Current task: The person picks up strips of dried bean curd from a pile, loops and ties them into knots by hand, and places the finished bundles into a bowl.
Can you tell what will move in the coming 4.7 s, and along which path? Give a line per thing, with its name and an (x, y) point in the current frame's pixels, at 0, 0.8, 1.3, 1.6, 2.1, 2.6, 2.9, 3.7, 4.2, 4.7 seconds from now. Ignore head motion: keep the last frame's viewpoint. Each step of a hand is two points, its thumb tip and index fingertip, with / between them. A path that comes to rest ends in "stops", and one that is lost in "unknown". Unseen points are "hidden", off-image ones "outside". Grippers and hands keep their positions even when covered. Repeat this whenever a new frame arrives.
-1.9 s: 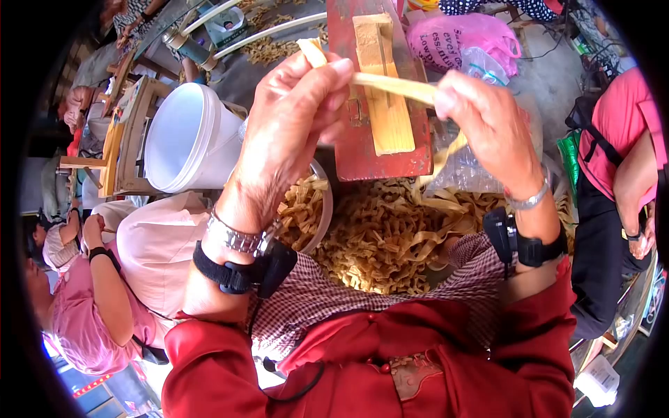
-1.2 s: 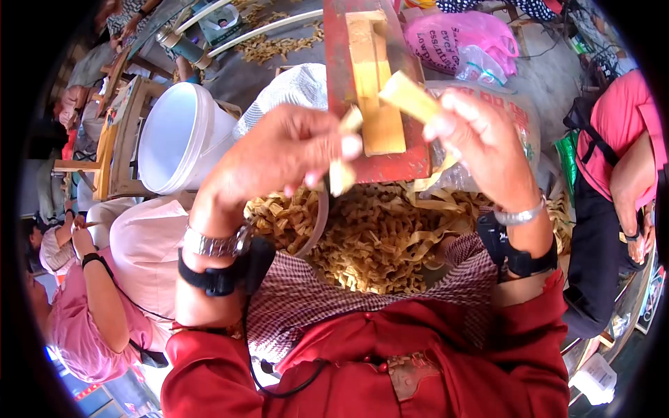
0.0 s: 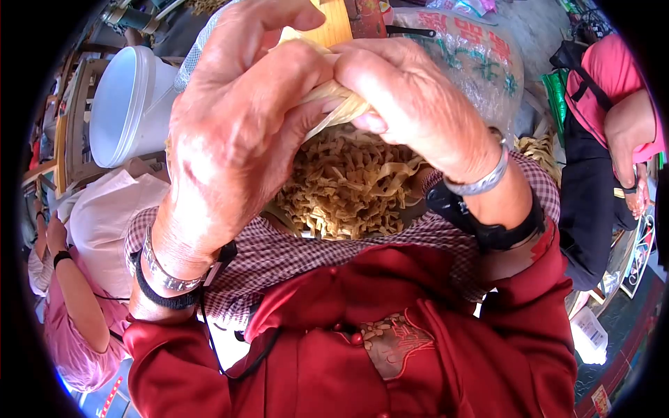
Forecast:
long dried bean curd strip: (337, 101) (346, 85) (337, 85) (310, 71) (309, 66) (305, 83) (308, 49) outside outside outside
left hand: (324, 80)/(327, 63) (305, 69)/outside (337, 104)/(360, 40) (329, 77)/(359, 43) (179, 10)/(273, 16) (266, 36)/(293, 53) (236, 5)/(262, 21) outside (279, 13)/(273, 28) (307, 11)/outside
right hand: (332, 68)/(317, 96) (385, 56)/(342, 53) (373, 66)/(335, 59) (350, 70)/(335, 62) (379, 97)/(398, 107) (330, 120)/(330, 102) (357, 69)/(362, 93) outside outside (338, 6)/(367, 10)

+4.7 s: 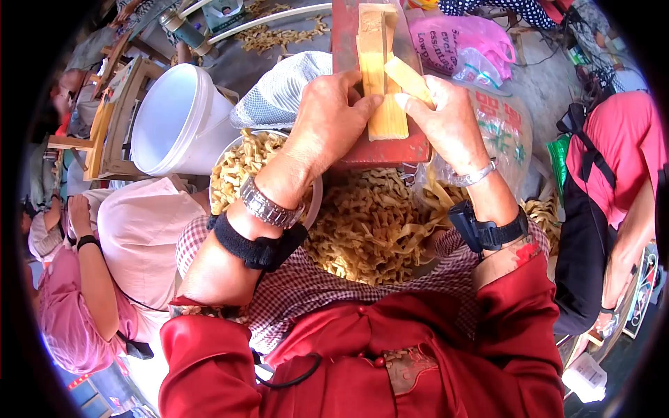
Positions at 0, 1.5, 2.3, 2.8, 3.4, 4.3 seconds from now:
long dried bean curd strip: (409, 79) (383, 303) (332, 307) (346, 332) (348, 317) (381, 263)
left hand: (378, 99)/(365, 77) (401, 269)/(408, 282) (319, 323)/(329, 325) (339, 334)/(364, 300) (353, 297)/(375, 274) (351, 253)/(362, 242)
right hand: (400, 98)/(417, 101) (315, 383)/(326, 376) (344, 311)/(337, 305) (365, 317)/(358, 302) (372, 289)/(372, 266) (418, 264)/(416, 260)

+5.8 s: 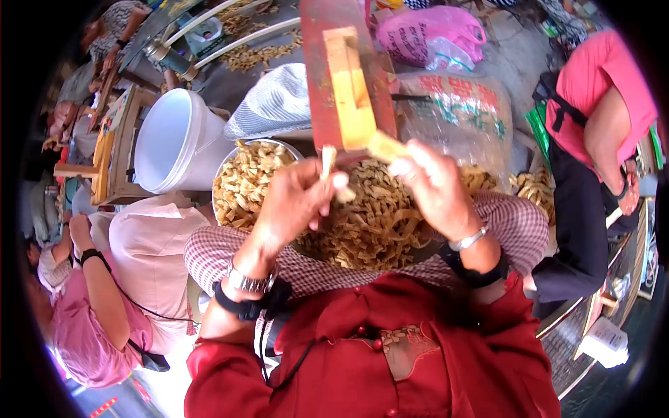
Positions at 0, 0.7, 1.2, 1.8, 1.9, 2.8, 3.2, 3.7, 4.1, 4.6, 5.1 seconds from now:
long dried bean curd strip: (387, 148) (365, 254) (345, 254) (365, 270) (363, 268) (372, 239) (361, 238) (361, 91) (398, 113) (378, 254) (351, 246)
left hand: (344, 173)/(339, 187) (359, 253)/(372, 248) (360, 260)/(352, 257) (370, 277)/(374, 235) (372, 274)/(372, 232) (323, 211)/(363, 214) (345, 217)/(352, 223) (315, 73)/(322, 83) (329, 108)/(327, 119) (376, 224)/(390, 240) (351, 253)/(354, 248)
right hand: (396, 160)/(397, 163) (366, 258)/(361, 246) (346, 253)/(341, 240) (385, 246)/(365, 246) (380, 246)/(361, 248) (399, 240)/(402, 234) (370, 244)/(375, 242) (401, 90)/(413, 104) (411, 126)/(413, 129) (305, 333)/(317, 325) (359, 227)/(362, 231)

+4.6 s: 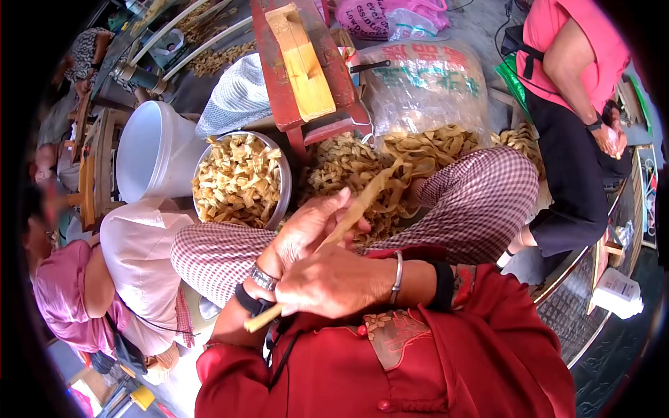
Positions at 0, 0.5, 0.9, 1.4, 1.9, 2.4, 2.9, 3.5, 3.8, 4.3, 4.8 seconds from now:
long dried bean curd strip: (350, 217) (319, 212) (326, 229) (328, 224) (336, 233) (337, 222) (319, 210) (310, 47) (354, 81) (318, 222) (331, 213)
left hand: (345, 188)/(365, 205) (321, 219)/(324, 215) (320, 222)/(314, 213) (338, 221)/(341, 192) (308, 207)/(352, 214) (300, 202)/(328, 203) (279, 194)/(280, 192) (275, 41)/(279, 47) (294, 111)/(292, 121) (321, 179)/(339, 190) (324, 220)/(325, 233)
right hand: (285, 311)/(297, 301) (322, 190)/(328, 195) (322, 208)/(329, 209) (337, 201)/(333, 197) (379, 180)/(361, 188) (355, 219)/(354, 220) (349, 216)/(361, 223) (338, 44)/(351, 50) (362, 90)/(361, 95) (304, 279)/(303, 272) (332, 191)/(327, 190)

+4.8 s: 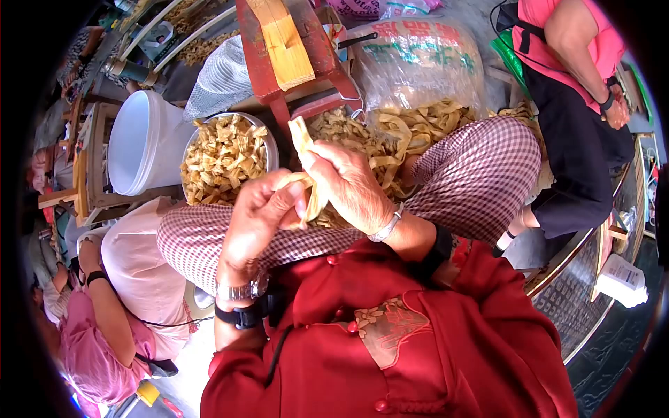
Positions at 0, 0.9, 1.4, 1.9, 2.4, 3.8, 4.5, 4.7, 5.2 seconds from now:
long dried bean curd strip: (309, 183) (303, 205) (314, 208) (342, 184) (320, 188) (324, 42) (295, 205) (326, 187) (308, 168)
left hand: (300, 190)/(303, 204) (321, 216)/(312, 168) (279, 174)/(327, 186) (257, 174)/(302, 196) (293, 174)/(306, 178) (246, 44)/(251, 53) (303, 147)/(321, 159) (299, 182)/(301, 191) (303, 197)/(294, 200)
right hand: (309, 158)/(306, 159) (312, 182)/(314, 183) (333, 164)/(310, 147) (399, 119)/(379, 146) (333, 189)/(331, 195) (341, 45)/(348, 46) (288, 238)/(290, 238) (330, 161)/(318, 163) (313, 171)/(315, 172)

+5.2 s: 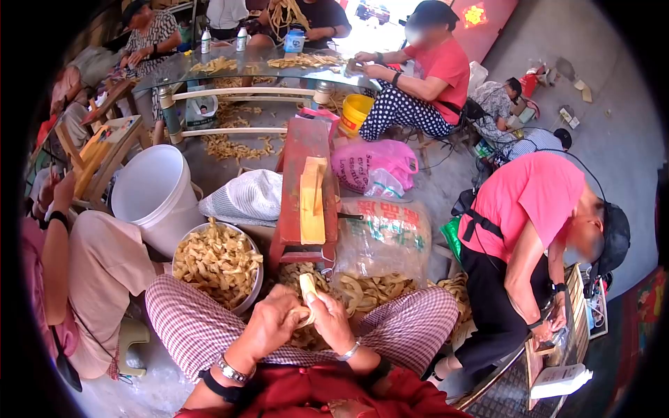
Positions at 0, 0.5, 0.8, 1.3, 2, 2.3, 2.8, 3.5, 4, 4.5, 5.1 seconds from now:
long dried bean curd strip: (307, 298) (296, 329) (305, 327) (301, 324) (306, 305) (308, 301) (306, 299) (327, 200) (282, 304) (312, 291) (305, 311)
left hand: (304, 314)/(297, 314) (300, 325)/(305, 305) (304, 328)/(312, 306) (297, 305)/(318, 313) (273, 276)/(296, 288) (281, 272)/(301, 287) (291, 278)/(291, 280) (306, 184)/(304, 192) (298, 288)/(302, 296) (295, 289)/(297, 304) (302, 307)/(300, 318)
right hand: (307, 301)/(306, 303) (308, 323)/(305, 314) (318, 317)/(314, 317) (321, 307)/(321, 292) (325, 313)/(328, 320) (326, 309)/(329, 311) (316, 307)/(317, 315) (340, 206)/(345, 208) (299, 302)/(308, 299) (318, 298)/(314, 297) (311, 301)/(313, 301)

